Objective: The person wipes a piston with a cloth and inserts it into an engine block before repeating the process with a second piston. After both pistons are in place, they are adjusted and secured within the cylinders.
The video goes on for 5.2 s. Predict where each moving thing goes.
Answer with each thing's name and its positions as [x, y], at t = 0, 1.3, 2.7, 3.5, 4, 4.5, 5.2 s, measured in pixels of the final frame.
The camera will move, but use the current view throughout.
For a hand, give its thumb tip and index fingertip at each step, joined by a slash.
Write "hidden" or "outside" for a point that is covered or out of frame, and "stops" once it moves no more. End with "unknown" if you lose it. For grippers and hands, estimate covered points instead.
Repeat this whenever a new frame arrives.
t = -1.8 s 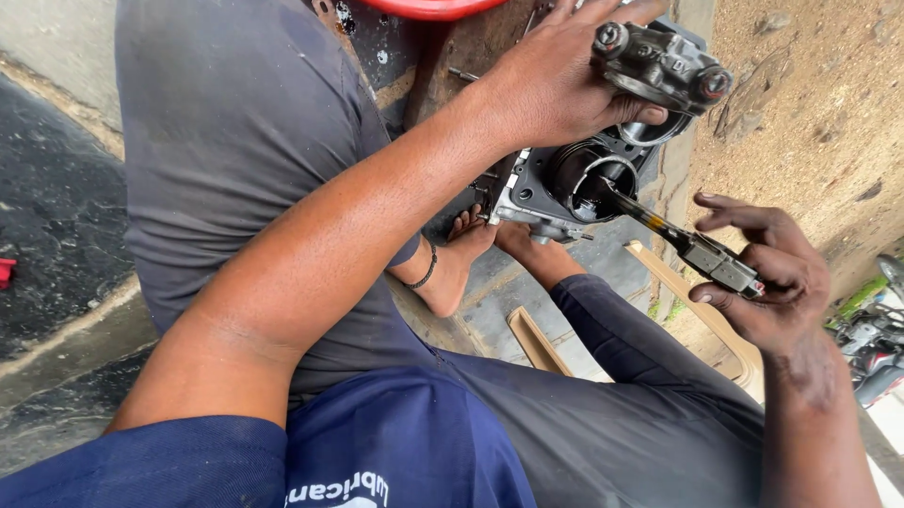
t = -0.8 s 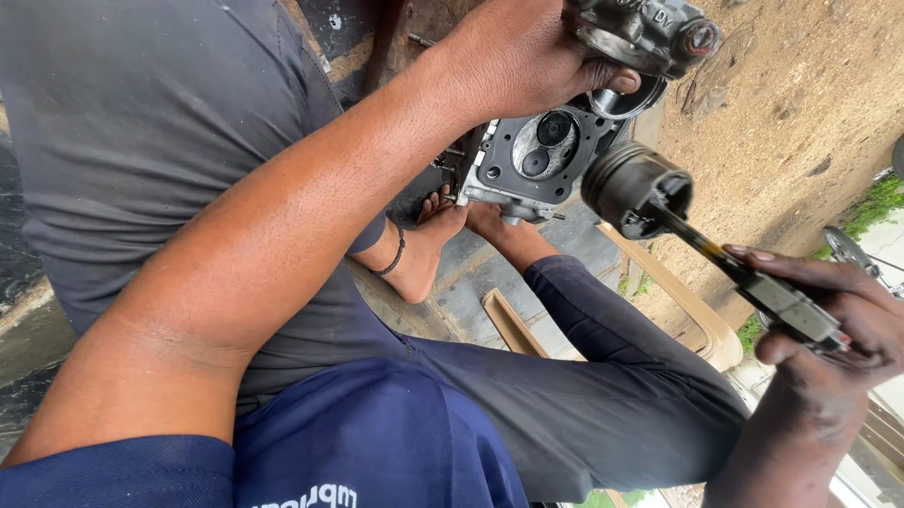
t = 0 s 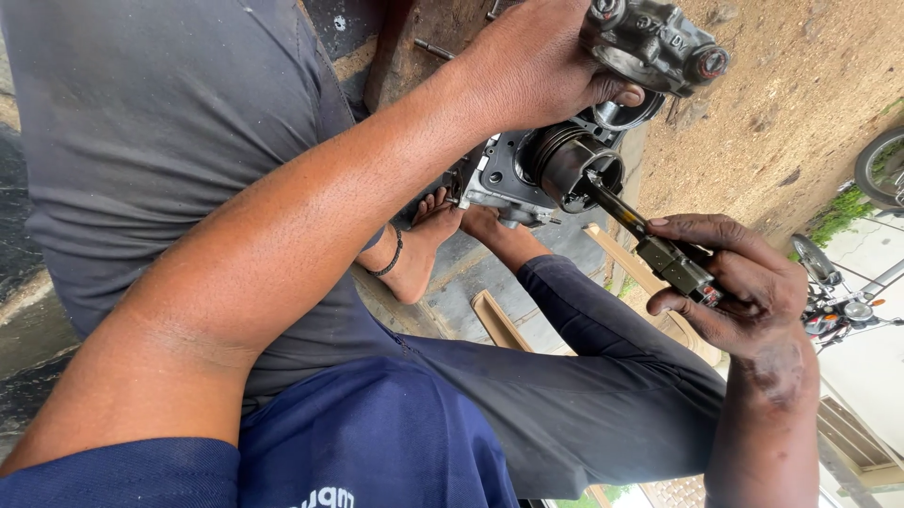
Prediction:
piston with yellow-marked connecting rod: [626, 217] [625, 193] [617, 198] [617, 204] [618, 212] [608, 204] [599, 199]
left hand: [643, 104]/[636, 21] [656, 94]/[646, 18] [645, 97]/[635, 33] [608, 100]/[613, 63] [606, 104]/[609, 51] [578, 118]/[600, 47] [560, 129]/[619, 48]
right hand: [650, 299]/[732, 294] [637, 278]/[711, 269] [625, 274]/[665, 239] [642, 288]/[652, 215] [622, 284]/[639, 215] [642, 281]/[659, 205] [637, 274]/[648, 241]

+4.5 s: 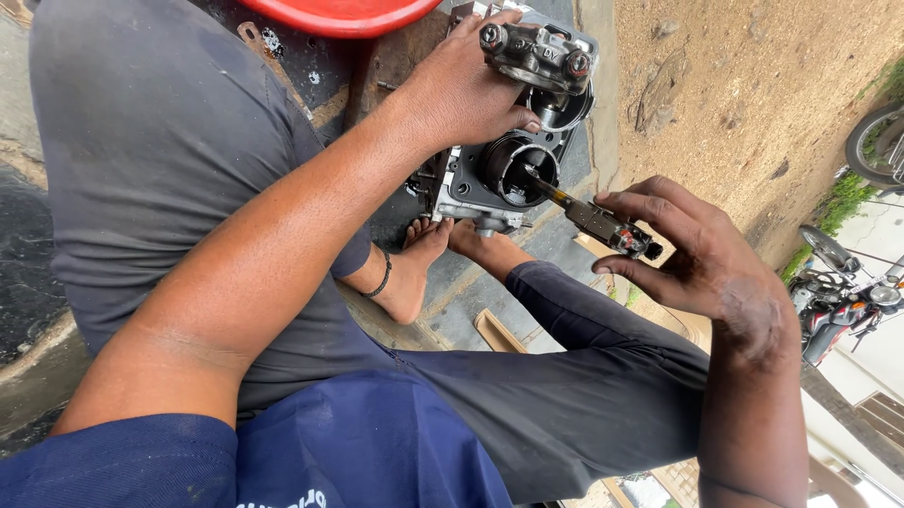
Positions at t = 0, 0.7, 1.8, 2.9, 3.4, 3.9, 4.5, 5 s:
piston with yellow-marked connecting rod: [559, 196] [552, 192] [539, 202] [551, 211] [543, 202] [542, 204] [551, 205] [571, 206]
left hand: [535, 120]/[544, 52] [519, 133]/[558, 51] [499, 111]/[515, 49] [495, 119]/[511, 59] [487, 118]/[500, 56] [471, 153]/[497, 54] [469, 152]/[500, 53] [468, 147]/[498, 44]
right hand: [603, 265]/[604, 191] [596, 259]/[606, 227] [561, 260]/[564, 218] [573, 271]/[577, 222] [588, 253]/[581, 229] [582, 268]/[584, 231] [591, 284]/[586, 208] [609, 248]/[643, 126]

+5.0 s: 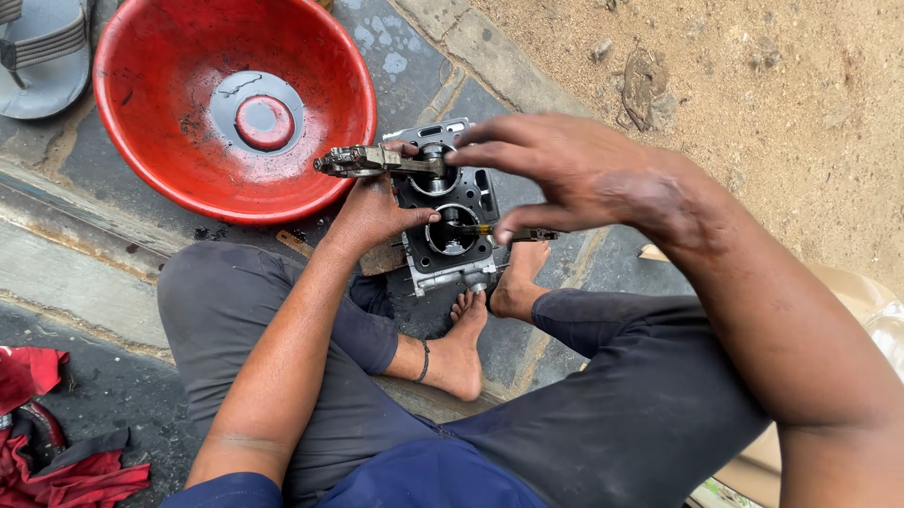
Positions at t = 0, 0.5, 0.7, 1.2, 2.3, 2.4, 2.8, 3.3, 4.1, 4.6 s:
piston with dark connecting rod: [398, 164] [370, 168] [359, 170] [456, 150] [478, 160] stops
left hand: [436, 225]/[412, 150] [433, 216]/[410, 166] [436, 219]/[407, 166] [441, 218]/[419, 151] [438, 221]/[424, 149] [438, 221]/[423, 148] [440, 205]/[410, 131] [377, 129]/[369, 108] [411, 144]/[409, 122] [410, 140]/[409, 125]
right hand: [499, 247]/[451, 157] [370, 181]/[324, 166] [379, 176]/[357, 160] [503, 158]/[461, 124] [544, 162]/[534, 66] [543, 165]/[532, 70] [556, 165]/[541, 77] [687, 178]/[701, 130] [519, 267]/[532, 245] [515, 267]/[528, 246]

